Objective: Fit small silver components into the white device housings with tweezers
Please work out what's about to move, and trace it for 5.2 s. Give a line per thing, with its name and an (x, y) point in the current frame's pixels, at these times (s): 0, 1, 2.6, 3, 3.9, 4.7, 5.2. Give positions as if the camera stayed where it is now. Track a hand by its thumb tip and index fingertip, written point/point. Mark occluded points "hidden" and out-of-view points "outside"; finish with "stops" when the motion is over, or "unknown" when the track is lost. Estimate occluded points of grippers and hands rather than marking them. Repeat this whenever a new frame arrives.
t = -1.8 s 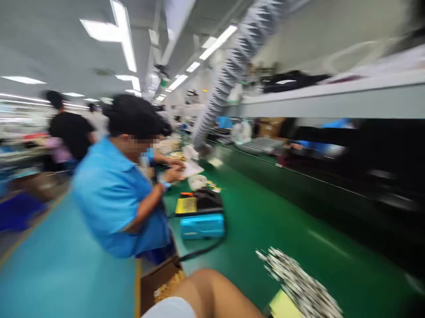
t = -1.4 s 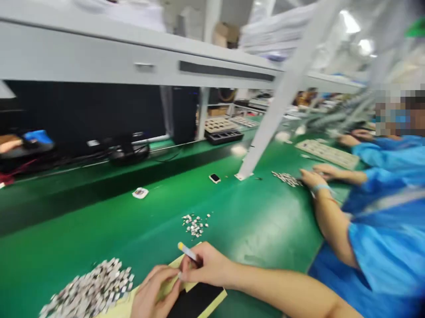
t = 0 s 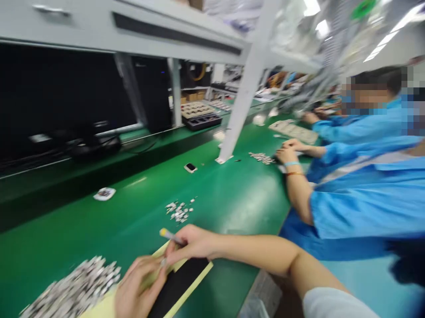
metal tweezers with yellow end: (172, 238) hidden (198, 183) (214, 232) hidden (148, 265) (159, 274)
white device housing: (104, 193) (104, 193) hidden hidden (65, 289) (48, 309) hidden
right hand: (161, 267)/(167, 263) (162, 258)/(176, 251) (185, 180)/(192, 183) unknown

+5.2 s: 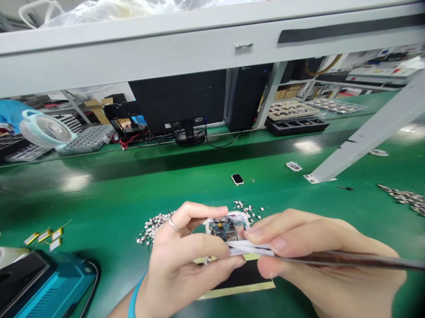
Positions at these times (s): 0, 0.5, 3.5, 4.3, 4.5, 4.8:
metal tweezers with yellow end: (322, 257) (311, 271) (304, 205) (299, 242) (287, 242) (289, 236)
white device housing: (228, 231) (227, 241) (190, 183) stops
white device housing: (237, 179) (237, 179) (218, 179) (240, 238) (245, 246) (247, 252)
left hand: (235, 254)/(233, 260) (250, 276)/(224, 251) (223, 185)/(229, 184) (249, 253)/(240, 225) (251, 259)/(242, 227) (254, 264)/(242, 221)
right hand: (261, 265)/(276, 255) (326, 279)/(285, 275) (284, 204)/(285, 201) (270, 249)/(275, 241) (259, 249)/(262, 242) (265, 244)/(273, 239)

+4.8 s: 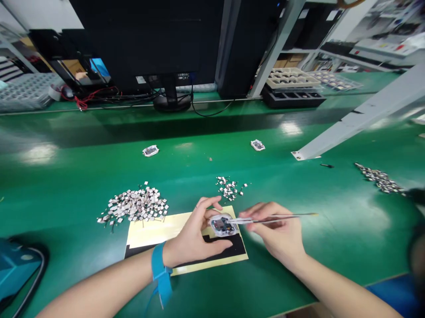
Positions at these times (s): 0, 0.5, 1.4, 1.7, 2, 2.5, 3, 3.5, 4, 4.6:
metal tweezers with yellow end: (274, 218) (255, 206) (276, 239) (274, 240) (281, 241) (272, 235) (271, 245) (276, 250) (274, 247) (267, 240)
white device housing: (224, 225) (230, 232) (225, 230) (225, 230) (225, 228) stops
left hand: (228, 244)/(221, 199) (224, 226)/(234, 213) (228, 245)/(218, 238) (230, 246)/(219, 239) (229, 244)/(219, 239) (228, 243)/(222, 243) (228, 245)/(220, 233) (227, 246)/(219, 233) (227, 247)/(219, 228) (225, 243)/(219, 232)
right hand: (244, 226)/(255, 222) (246, 212)/(250, 206) (240, 247)/(243, 239) (238, 248)/(239, 241) (240, 240)/(243, 237) (237, 243)/(241, 239) (240, 249)/(243, 243) (243, 248)/(240, 249) (240, 249)/(240, 249) (236, 245)/(238, 244)

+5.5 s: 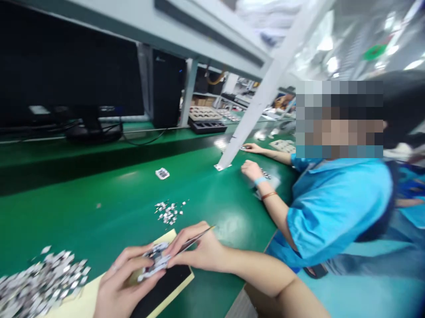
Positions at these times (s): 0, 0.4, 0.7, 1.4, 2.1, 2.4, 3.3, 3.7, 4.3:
metal tweezers with yellow end: (181, 250) (186, 231) (215, 192) (214, 182) (219, 187) (184, 232) (177, 263) stops
white device housing: (156, 259) (131, 243) (108, 227) (83, 193) stops
white device housing: (162, 173) (162, 173) (162, 173) (156, 175) (151, 200) (135, 266) (137, 281) stops
right hand: (167, 272)/(169, 258) (174, 263)/(170, 237) (203, 200)/(204, 194) (207, 186)/(207, 184) (202, 198)/(205, 191) (162, 255)/(163, 246) (152, 293)/(148, 285) (152, 292)/(148, 279) (150, 288)/(150, 283)

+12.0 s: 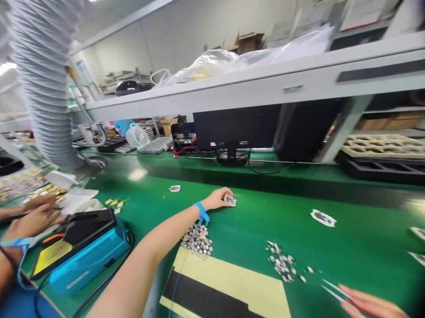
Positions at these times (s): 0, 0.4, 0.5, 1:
metal tweezers with yellow end: hidden (334, 302) outside outside
white device housing: (229, 201) (242, 206) (246, 207) (271, 217)
left hand: (233, 201)/(232, 195) (239, 196)/(244, 189) (259, 199)/(268, 192) (321, 216)/(329, 207)

